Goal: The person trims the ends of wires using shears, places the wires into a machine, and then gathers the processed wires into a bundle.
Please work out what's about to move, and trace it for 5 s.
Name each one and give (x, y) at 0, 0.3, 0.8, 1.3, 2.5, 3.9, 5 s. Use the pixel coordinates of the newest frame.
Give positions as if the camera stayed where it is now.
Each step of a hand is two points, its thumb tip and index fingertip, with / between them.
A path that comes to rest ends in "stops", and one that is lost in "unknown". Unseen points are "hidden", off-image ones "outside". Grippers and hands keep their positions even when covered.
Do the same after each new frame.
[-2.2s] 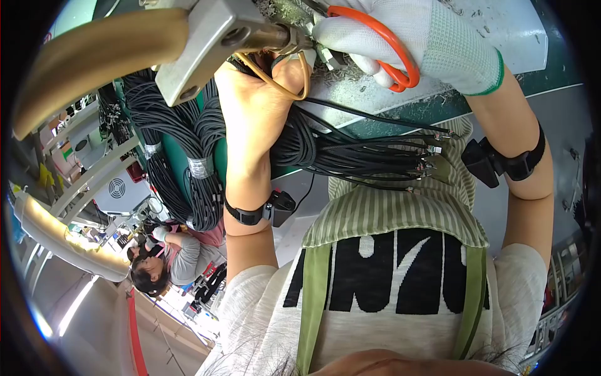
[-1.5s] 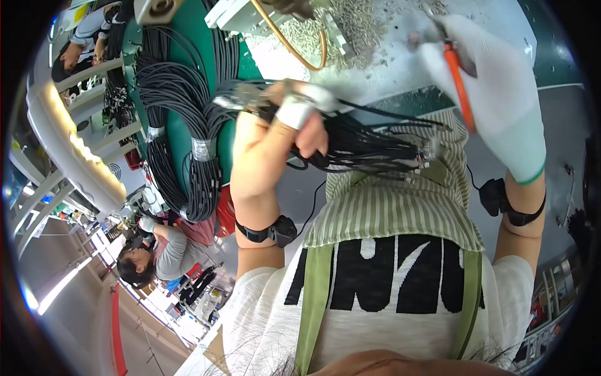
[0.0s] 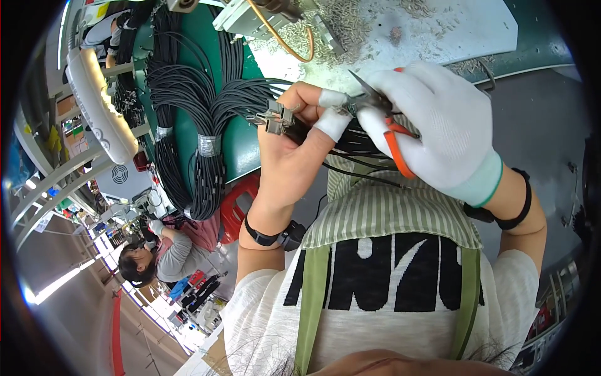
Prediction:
orange-handled shears: (391, 127) (388, 145) (390, 144) (393, 139) (360, 28) (369, 14) (368, 11)
bunch of black cables with metal connectors: (305, 130) (310, 126) (317, 125) (302, 120) (307, 118) (327, 101) (327, 103)
left hand: (342, 119)/(334, 97) (348, 117)/(341, 96) (356, 118)/(337, 102) (352, 112)/(338, 101) (301, 42)/(302, 45) (331, 37)/(321, 36) (325, 41)/(312, 29)
right hand: (377, 114)/(381, 92) (390, 131)/(392, 119) (378, 139)/(378, 124) (369, 135)/(379, 134) (330, 24)/(352, 39) (343, 18)/(360, 34) (339, 16)/(362, 33)

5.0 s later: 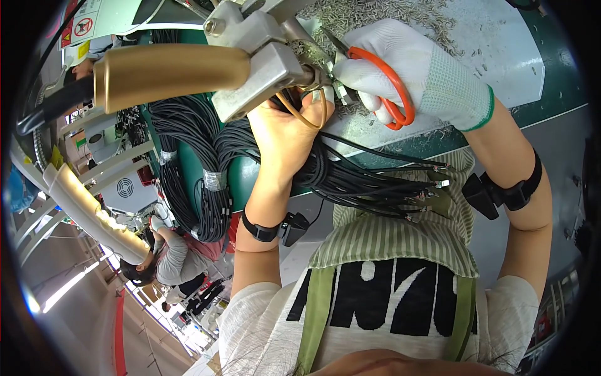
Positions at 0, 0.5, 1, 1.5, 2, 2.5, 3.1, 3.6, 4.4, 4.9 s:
orange-handled shears: (372, 68) (400, 92) (433, 145) (400, 165) (380, 189) (374, 191) (397, 170) (371, 72) (377, 70) (426, 99)
bunch of black cables with metal connectors: (324, 167) (314, 162) (317, 170) (310, 177) (303, 175) (297, 178) (319, 170) (311, 175) (314, 173) (306, 174)
left hand: (326, 92)/(312, 78) (291, 97)/(294, 92) (339, 164)/(349, 142) (338, 190)/(350, 171) (331, 164)/(316, 152) (328, 164)/(313, 150) (314, 127)/(311, 126) (316, 84)/(304, 99) (320, 96)/(317, 89) (269, 105)/(280, 104)
right hand: (339, 77)/(364, 92) (374, 90)/(385, 104) (408, 150)/(410, 147) (364, 158)/(373, 160) (363, 162)/(381, 152) (356, 184)/(365, 177) (369, 162)/(375, 159) (336, 70)/(349, 87) (343, 79)/(367, 97) (401, 114)/(421, 112)

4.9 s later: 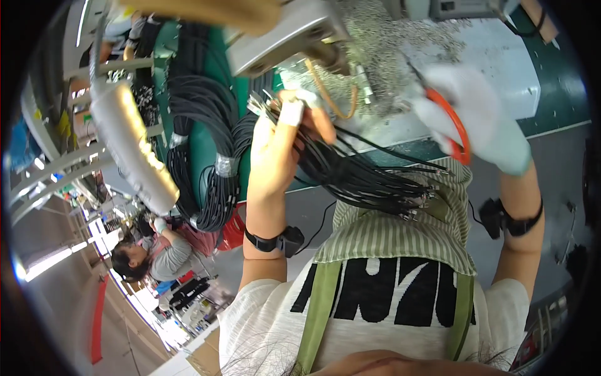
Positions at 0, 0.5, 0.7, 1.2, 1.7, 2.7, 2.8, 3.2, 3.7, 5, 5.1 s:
orange-handled shears: (443, 107) (412, 145) (409, 156) (423, 154) (403, 173) (388, 177) (384, 176) (430, 128) (402, 71) (396, 75) (396, 74)
bunch of black cables with metal connectors: (324, 164) (324, 164) (315, 150) (323, 145) (328, 158) (330, 155) (330, 156) (332, 160) stops
left hand: (298, 93)/(308, 94) (352, 172)/(359, 145) (357, 164)/(354, 133) (382, 174)/(396, 160) (367, 175)/(364, 147) (354, 158)/(340, 135) (356, 154)/(342, 137) (326, 99)/(330, 100) (342, 79)/(335, 98) (337, 83)/(331, 93) (336, 82)/(332, 92)
right hand: (421, 117)/(437, 119) (383, 151)/(393, 151) (378, 156)/(395, 144) (402, 138)/(405, 154) (384, 167)/(389, 155) (378, 159)/(382, 149) (382, 147)/(388, 135) (401, 121)/(409, 120) (369, 67)/(386, 88) (364, 74)/(388, 97) (365, 74)/(389, 96)

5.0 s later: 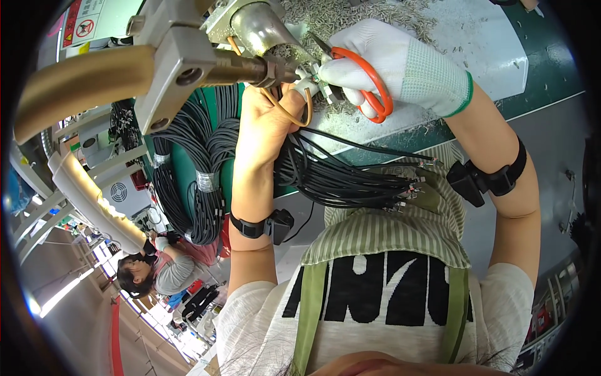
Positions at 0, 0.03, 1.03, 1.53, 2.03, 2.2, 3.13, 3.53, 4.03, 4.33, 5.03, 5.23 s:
orange-handled shears: (359, 69) (359, 68) (361, 67) (359, 183) (381, 139) (394, 165) (422, 196) (384, 163) (375, 181) (386, 187) (384, 174) (410, 133)
bunch of black cables with metal connectors: (305, 167) (305, 167) (307, 169) (296, 161) (296, 159) (299, 159) (317, 163) (299, 167) (301, 167) (310, 170) (308, 161) (316, 168)
left hand: (302, 86)/(298, 97) (301, 86)/(298, 97) (300, 90)/(304, 90) (314, 151)/(313, 144) (322, 159)/(330, 154) (330, 158)/(342, 152) (348, 196)/(367, 195) (324, 153)/(317, 140) (337, 154)/(321, 139) (338, 156)/(328, 144) (342, 144)/(336, 133) (306, 116)/(304, 113)
right hand: (324, 73)/(355, 93) (325, 73)/(355, 92) (329, 80)/(353, 94) (342, 177)/(357, 161) (358, 150)/(364, 136) (379, 163)/(384, 148) (385, 195)/(396, 203) (368, 154)/(367, 139) (369, 162)/(375, 150) (367, 181)/(369, 169) (360, 170)/(369, 172) (378, 122)/(381, 129)

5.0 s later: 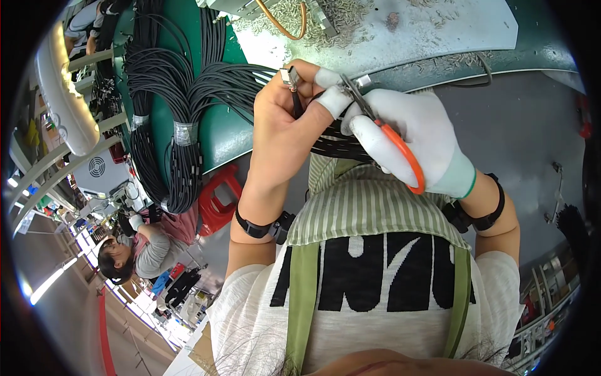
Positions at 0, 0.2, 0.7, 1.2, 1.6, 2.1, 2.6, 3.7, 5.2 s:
orange-handled shears: (387, 132) (416, 87) (373, 14) (375, 15) (375, 11) (433, 74) (417, 117) (418, 109) (385, 130)
bunch of black cables with metal connectors: (302, 113) (309, 125) (298, 122) (311, 124) (311, 121) (319, 124) (306, 107) (320, 106) (315, 111)
left hand: (342, 95)/(335, 83) (301, 69)/(299, 66) (306, 28)/(301, 30) (309, 40)/(303, 47) (308, 37)/(301, 38) (319, 95)/(313, 77) (342, 113)/(332, 81) (353, 118)/(360, 95) (341, 94)/(327, 68)
right hand: (361, 124)/(369, 130) (383, 72)/(384, 84) (331, 7)/(350, 32) (336, 11)/(353, 35) (336, 6)/(360, 32) (402, 56)/(415, 44) (381, 114)/(381, 114) (396, 106)/(402, 83) (359, 119)/(376, 117)

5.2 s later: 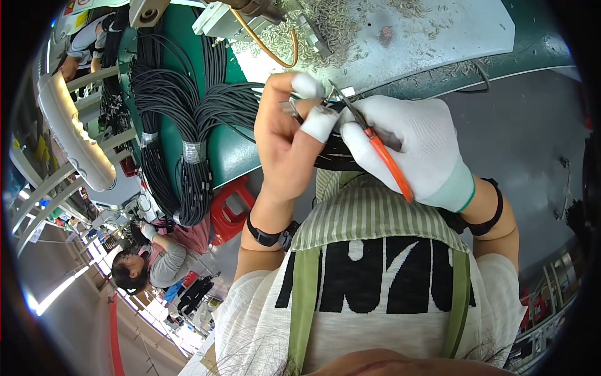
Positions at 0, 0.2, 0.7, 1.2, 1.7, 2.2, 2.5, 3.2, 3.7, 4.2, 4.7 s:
orange-handled shears: (376, 143) (374, 136) (385, 115) (360, 26) (357, 32) (359, 29) (359, 25) (395, 114) (414, 159) (389, 136) (391, 144)
bunch of black cables with metal connectors: (308, 130) (306, 125) (310, 139) (298, 136) (304, 141) (308, 142) (308, 139) (305, 125) (319, 127) (312, 128) (316, 132)
left hand: (332, 112)/(317, 88) (335, 103)/(322, 87) (301, 87)/(302, 79) (294, 56)/(296, 53) (308, 68)/(302, 61) (316, 68)/(296, 51) (315, 67)/(296, 50) (331, 122)/(330, 102) (357, 170)/(364, 162) (342, 117)/(331, 100) (348, 121)/(339, 100)
right hand: (351, 134)/(367, 131) (360, 121)/(369, 118) (359, 104)/(371, 102) (325, 25)/(350, 39) (321, 26)/(346, 50) (324, 29)/(347, 53) (319, 33)/(339, 38) (363, 121)/(374, 121) (384, 164)/(382, 168) (392, 116)/(392, 93) (375, 141)/(391, 137)

